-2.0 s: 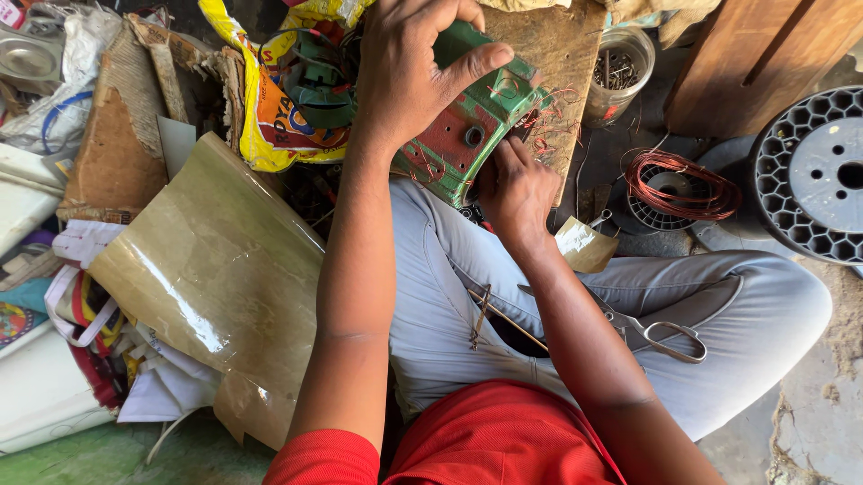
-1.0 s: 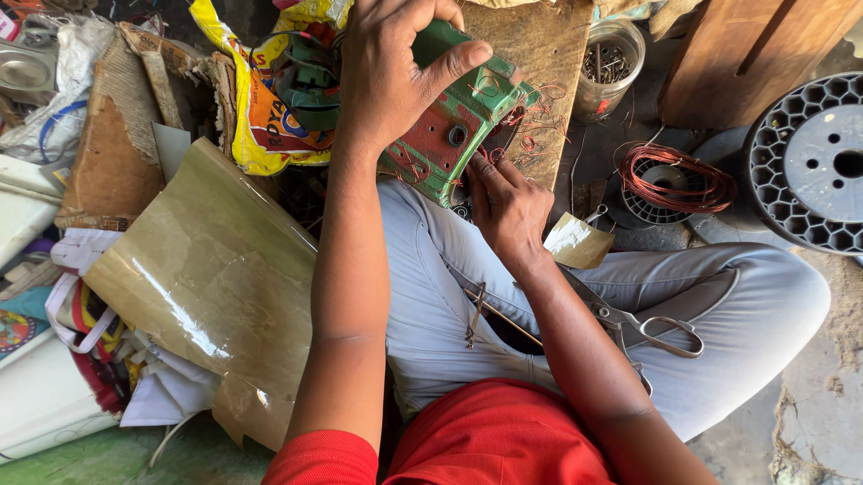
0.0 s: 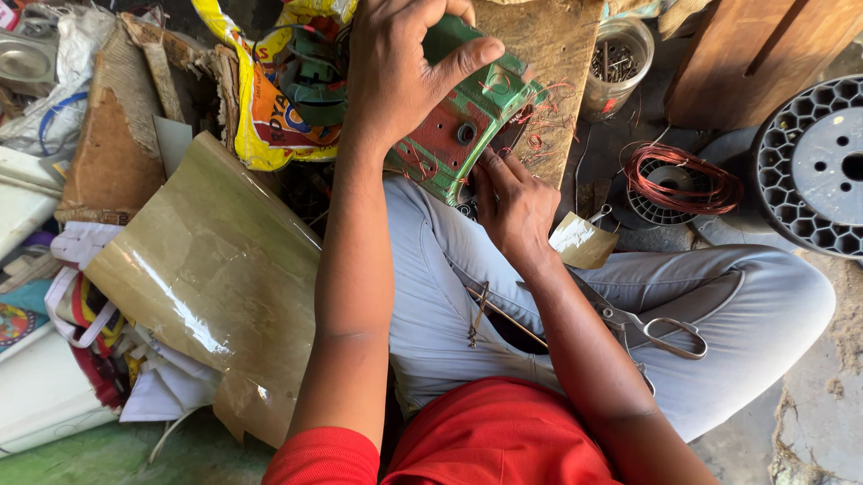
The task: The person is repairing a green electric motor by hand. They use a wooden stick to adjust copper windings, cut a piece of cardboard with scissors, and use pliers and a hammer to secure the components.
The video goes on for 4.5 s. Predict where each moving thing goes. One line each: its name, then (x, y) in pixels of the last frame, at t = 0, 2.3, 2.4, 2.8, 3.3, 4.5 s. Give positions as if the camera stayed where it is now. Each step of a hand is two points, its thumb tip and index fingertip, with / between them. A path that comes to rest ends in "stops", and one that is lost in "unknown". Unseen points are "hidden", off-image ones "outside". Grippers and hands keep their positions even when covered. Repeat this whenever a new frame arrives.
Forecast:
thin wooden stick: (514, 323) (650, 250) (657, 253) (651, 255) (634, 258) (621, 248)
right hand: (478, 168)/(479, 149) (513, 191)/(475, 142) (515, 189)/(475, 142) (510, 182)/(470, 141) (506, 184)/(474, 137) (492, 180)/(470, 151)

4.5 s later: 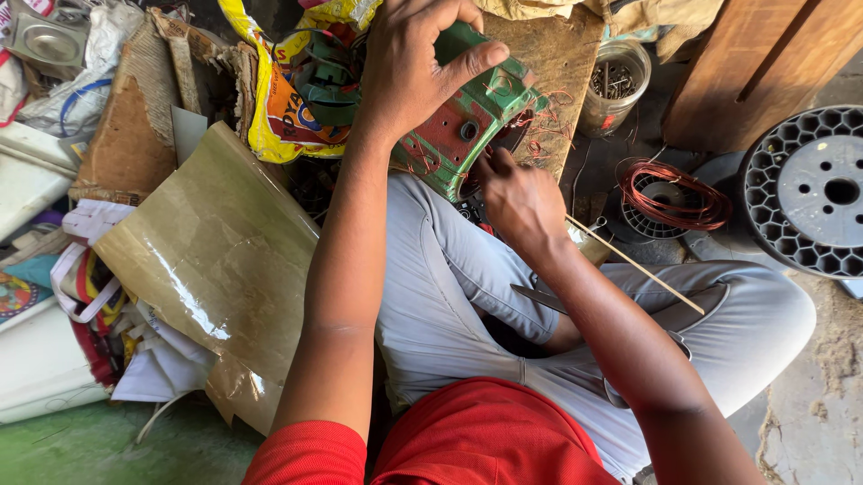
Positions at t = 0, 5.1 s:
thin wooden stick: (620, 253) (510, 224)
left hand: (508, 54)/(467, 33) (449, 91)/(443, 88)
right hand: (500, 183)/(480, 154) (572, 202)/(584, 197)

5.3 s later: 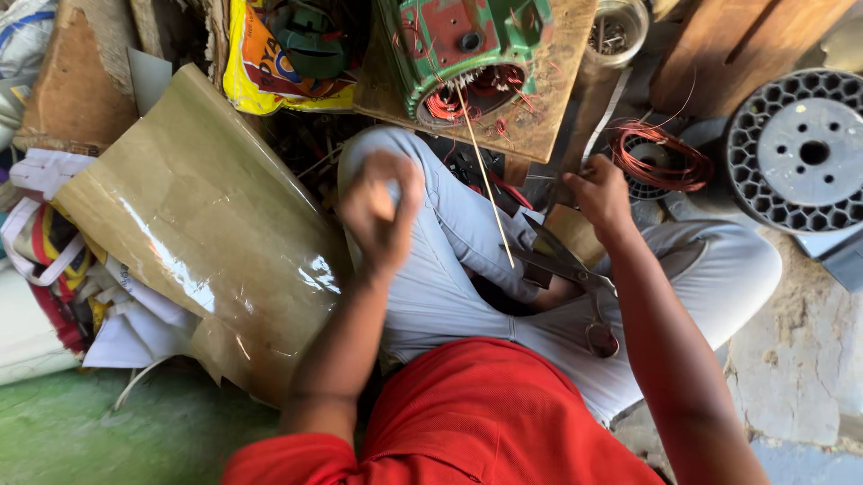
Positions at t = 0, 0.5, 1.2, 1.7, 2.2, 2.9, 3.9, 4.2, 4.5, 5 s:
long flat metal bar: (572, 168) (715, 167) (624, 321) (518, 207) (518, 204) (520, 213) (516, 208) (517, 211) (514, 215) (522, 190)
metal pliers: hidden hidden hidden hidden hidden (576, 198) (552, 114) (735, 79) (522, 146) (652, 132)
left hand: (417, 178)/(411, 171) (602, 337)/(598, 254) (600, 324)/(624, 292) (526, 244)/(558, 263) (519, 247)/(551, 283) (522, 246)/(559, 268) (525, 246)/(554, 282) (520, 247)/(555, 281) (518, 254)/(555, 282) (522, 206)/(554, 231)
right hand: (565, 173)/(577, 171) (699, 179)/(786, 119) (598, 290)/(597, 231) (496, 166)/(496, 114) (581, 171)/(584, 170) (563, 198)/(586, 169) (564, 144)/(565, 102) (670, 104)/(697, 80) (542, 155)/(541, 128) (640, 143)/(678, 112)

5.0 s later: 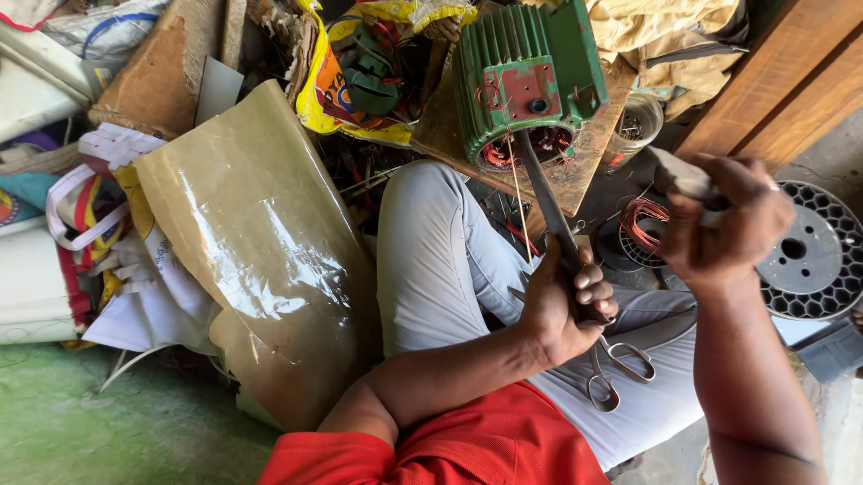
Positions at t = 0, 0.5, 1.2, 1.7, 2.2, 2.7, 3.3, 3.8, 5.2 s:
long flat metal bar: (556, 222) (553, 236) (548, 242) (559, 239) (552, 247) (560, 249) (563, 245) (539, 219) (546, 213)
metal pliers: (690, 181) (620, 153) (574, 160) (692, 136) (617, 169) (647, 170) (658, 180) (687, 167) (632, 108)
left hand: (552, 237)/(581, 261) (551, 264)/(580, 297) (546, 272)/(580, 306) (557, 264)/(594, 303) (547, 280)/(584, 324) (557, 273)/(600, 316) (556, 273)/(596, 321) (533, 236)/(566, 272) (535, 220)/(566, 253)
right hand: (679, 188)/(714, 167) (623, 184)/(633, 165) (582, 178)/(599, 155) (683, 163)/(709, 138) (588, 198)/(618, 188) (641, 183)/(661, 165) (653, 194)/(671, 172) (677, 181)/(701, 162) (647, 139)/(666, 120)

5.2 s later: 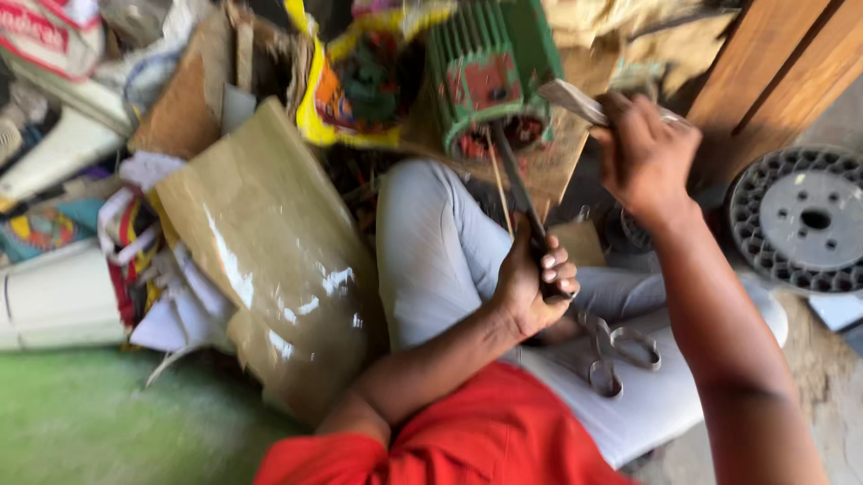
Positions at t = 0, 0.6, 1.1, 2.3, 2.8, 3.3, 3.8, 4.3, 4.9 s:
long flat metal bar: (527, 212) (529, 214) (532, 238) (538, 199) (537, 198) (537, 229) (545, 189) (540, 193) (546, 219)
metal pliers: (583, 106) (579, 117) (537, 153) (601, 106) (554, 113) (553, 157) (657, 99) (603, 82) (658, 81)
left hand: (519, 219)/(548, 247) (524, 220)/(553, 251) (533, 258)/(560, 295) (526, 198)/(561, 224) (537, 217)/(568, 241) (538, 248)/(573, 286) (532, 186)/(572, 209) (525, 190)/(563, 213) (544, 233)/(581, 267)
right hand: (601, 132)/(614, 113) (596, 136)/(606, 116) (558, 169)/(562, 150) (630, 129)/(634, 117) (580, 152)/(599, 144) (578, 167)/(574, 141) (660, 128)/(680, 101) (619, 107)/(620, 82) (642, 117)/(652, 99)

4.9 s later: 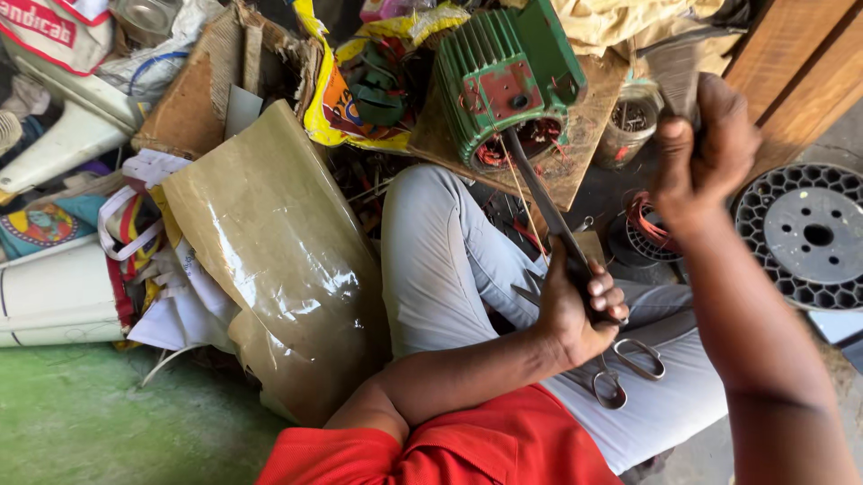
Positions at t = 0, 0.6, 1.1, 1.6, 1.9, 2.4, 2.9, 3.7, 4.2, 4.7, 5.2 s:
thin wooden stick: (523, 205) (523, 205) (523, 205) (540, 219) (576, 256) (557, 243) (546, 241) (537, 189) (629, 315) (664, 227) (631, 206)
long flat metal bar: (556, 224) (573, 256) (639, 309) (625, 322) (595, 295) (583, 267) (587, 261) (588, 267) (570, 259) (578, 239) hidden
metal pliers: (678, 88) (544, 185) (629, 278) (607, 281) (585, 243) (583, 236) (582, 237) (599, 238) (589, 231) (605, 231) hidden
left hand: (552, 238)/(589, 273) (560, 260)/(609, 301) (588, 368)/(610, 360) (540, 234)/(559, 246) (583, 308)/(597, 319) (575, 288)/(596, 297) (563, 284)/(583, 288) (548, 187)/(566, 189) (606, 387)/(605, 396) (609, 277)/(602, 286) (588, 252)/(584, 264)
right hand: (661, 123)/(671, 106) (542, 213)/(550, 200) (625, 304)/(638, 293) (618, 301)/(622, 285) (587, 261)/(594, 242) (584, 242)/(605, 233) (584, 243)/(605, 236) (591, 236)/(609, 223) (589, 237)/(597, 222) (586, 254)/(595, 211) (681, 215)/(679, 208)

